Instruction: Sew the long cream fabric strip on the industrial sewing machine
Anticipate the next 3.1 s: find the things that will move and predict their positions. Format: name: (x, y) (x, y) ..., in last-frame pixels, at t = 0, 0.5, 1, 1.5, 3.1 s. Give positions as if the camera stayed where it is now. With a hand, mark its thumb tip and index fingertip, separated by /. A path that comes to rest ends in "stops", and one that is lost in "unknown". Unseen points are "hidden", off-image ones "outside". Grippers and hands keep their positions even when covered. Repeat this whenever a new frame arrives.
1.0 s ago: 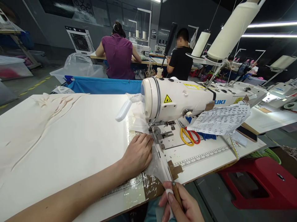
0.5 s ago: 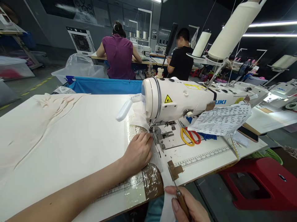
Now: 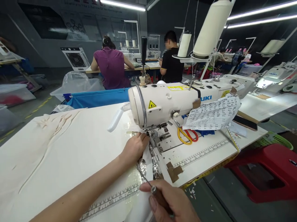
sheer cream fabric strip: (148, 166) (147, 150) stops

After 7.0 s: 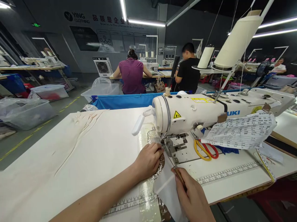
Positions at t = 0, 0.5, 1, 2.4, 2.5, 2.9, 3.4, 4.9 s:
sheer cream fabric strip: (166, 179) (167, 163) (162, 172) (159, 167) (159, 167) (159, 167) (159, 167) hidden
left hand: (159, 156)/(164, 152) (165, 158)/(161, 151) (158, 148)/(159, 151) (162, 146)/(161, 149) stops

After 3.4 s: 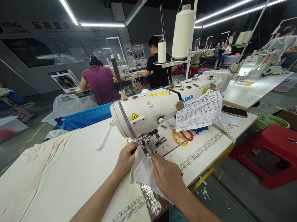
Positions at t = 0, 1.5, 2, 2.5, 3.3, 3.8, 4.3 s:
sheer cream fabric strip: (143, 169) hidden (145, 149) (147, 171) (154, 187) (157, 182) (156, 182)
wooden-handled awl: hidden hidden hidden hidden (175, 197) (173, 191) (171, 186)

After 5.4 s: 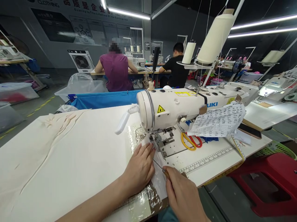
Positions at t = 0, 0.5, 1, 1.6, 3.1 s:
sheer cream fabric strip: (158, 173) (152, 167) (159, 167) (158, 161) (143, 138)
wooden-handled awl: (165, 172) (162, 168) (177, 171) (181, 169) hidden
left hand: (152, 161)/(156, 149) (146, 151)/(151, 145) (154, 160)/(156, 149) (155, 163)/(157, 151) (149, 154)/(155, 146)
right hand: (171, 178)/(161, 171) (165, 173)/(158, 166) (176, 174)/(169, 170) (178, 170)/(174, 170) (157, 165)/(151, 160)

